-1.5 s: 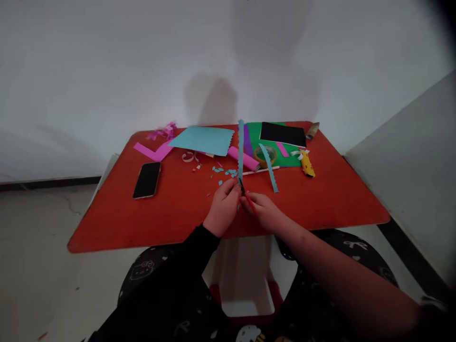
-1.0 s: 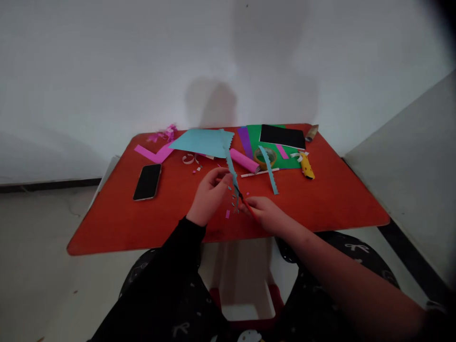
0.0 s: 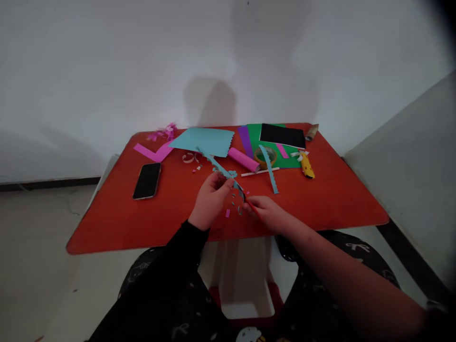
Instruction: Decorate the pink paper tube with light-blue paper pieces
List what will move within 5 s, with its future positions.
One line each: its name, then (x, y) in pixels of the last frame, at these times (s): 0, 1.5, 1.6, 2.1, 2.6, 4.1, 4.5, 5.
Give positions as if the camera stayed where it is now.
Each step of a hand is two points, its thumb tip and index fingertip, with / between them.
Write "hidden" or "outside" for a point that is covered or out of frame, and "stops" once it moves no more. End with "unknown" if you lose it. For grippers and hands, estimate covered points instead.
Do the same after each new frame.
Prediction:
red-handled scissors: (247, 199) (248, 197) (247, 197) (246, 196) (253, 189) (248, 196) stops
light-blue paper strip: (223, 171) (222, 172) (222, 173) (223, 172) (228, 173) (238, 176) stops
right hand: (239, 205)/(247, 215) (238, 199)/(249, 211) (237, 198)/(249, 210) (234, 197)/(245, 211) (242, 190)/(250, 204) (237, 200)/(247, 210) stops

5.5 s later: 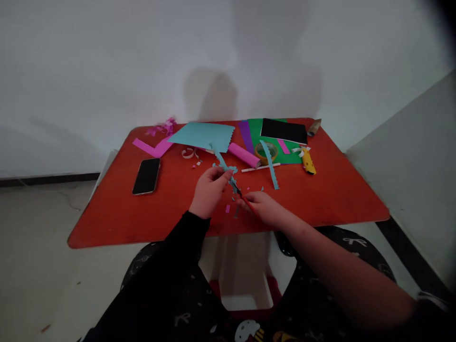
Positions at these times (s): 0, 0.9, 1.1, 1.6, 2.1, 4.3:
red-handled scissors: (243, 199) (245, 195) (246, 193) (246, 193) (241, 193) (249, 175)
light-blue paper strip: (229, 177) (228, 173) (229, 173) (230, 174) (227, 174) (258, 182)
left hand: (235, 171)/(228, 178) (234, 171)/(229, 177) (235, 173)/(231, 178) (236, 173)/(232, 179) (232, 172)/(226, 179) (256, 190)/(254, 195)
right hand: (234, 203)/(239, 213) (233, 200)/(247, 209) (234, 197)/(247, 206) (234, 198)/(249, 207) (229, 199)/(244, 206) (239, 191)/(236, 188)

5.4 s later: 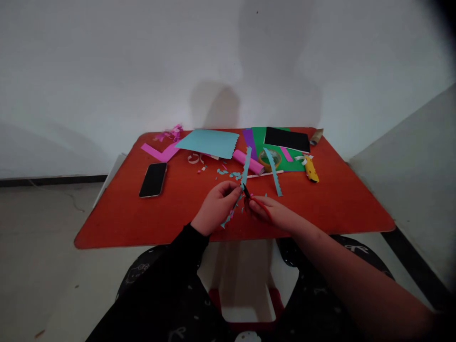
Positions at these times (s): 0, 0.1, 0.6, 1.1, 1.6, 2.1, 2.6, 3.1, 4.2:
left hand: (244, 187)/(240, 195) (244, 188)/(241, 195) (244, 188)/(240, 194) (246, 190)/(242, 196) (244, 188)/(242, 195) (238, 177)/(232, 184) (239, 179)/(230, 190) (238, 177)/(232, 187) (239, 178)/(234, 187)

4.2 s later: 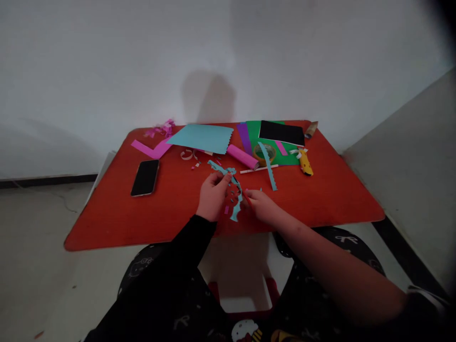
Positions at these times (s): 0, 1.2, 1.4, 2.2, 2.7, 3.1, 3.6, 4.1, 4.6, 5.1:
light-blue paper strip: (237, 185) (238, 185) (236, 185) (230, 187) (232, 188) (233, 189) (233, 189) (233, 194) stops
left hand: (232, 174)/(228, 183) (234, 175)/(228, 184) (232, 173)/(226, 180) (237, 177)/(232, 182) (239, 181)/(233, 186) (239, 183)/(234, 188) (238, 183)/(231, 187) (229, 176)/(226, 182) stops

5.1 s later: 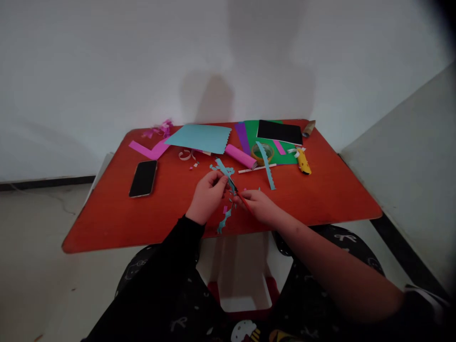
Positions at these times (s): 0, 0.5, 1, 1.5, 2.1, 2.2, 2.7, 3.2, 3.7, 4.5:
right hand: (230, 199)/(243, 208) (231, 197)/(241, 206) (231, 194)/(239, 206) (230, 194)/(243, 205) (230, 191)/(243, 209) (232, 189)/(243, 209) (232, 188)/(241, 207) (231, 195)/(242, 207) stops

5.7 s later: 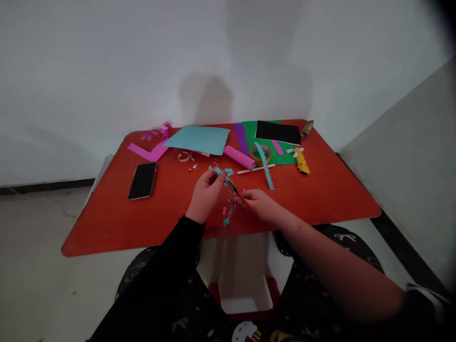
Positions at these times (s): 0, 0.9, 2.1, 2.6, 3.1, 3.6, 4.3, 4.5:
red-handled scissors: (238, 195) (239, 194) (240, 192) (239, 192) (252, 178) (255, 176) (249, 187) (246, 185)
light-blue paper strip: (234, 200) (232, 200) (229, 197) (229, 198) (235, 197) (234, 201) (224, 199) (224, 199)
left hand: (227, 174)/(222, 181) (229, 177)/(226, 180) (229, 177)/(227, 180) (229, 175)/(226, 180) (236, 179)/(229, 180) (243, 186)/(240, 188) (233, 179)/(229, 182) (232, 179)/(229, 181)
right hand: (230, 200)/(240, 210) (230, 199)/(245, 207) (229, 195)/(242, 205) (229, 195)/(240, 206) (238, 187)/(241, 186) (238, 184)/(246, 184) (237, 200)/(237, 190) (238, 199)/(237, 192)

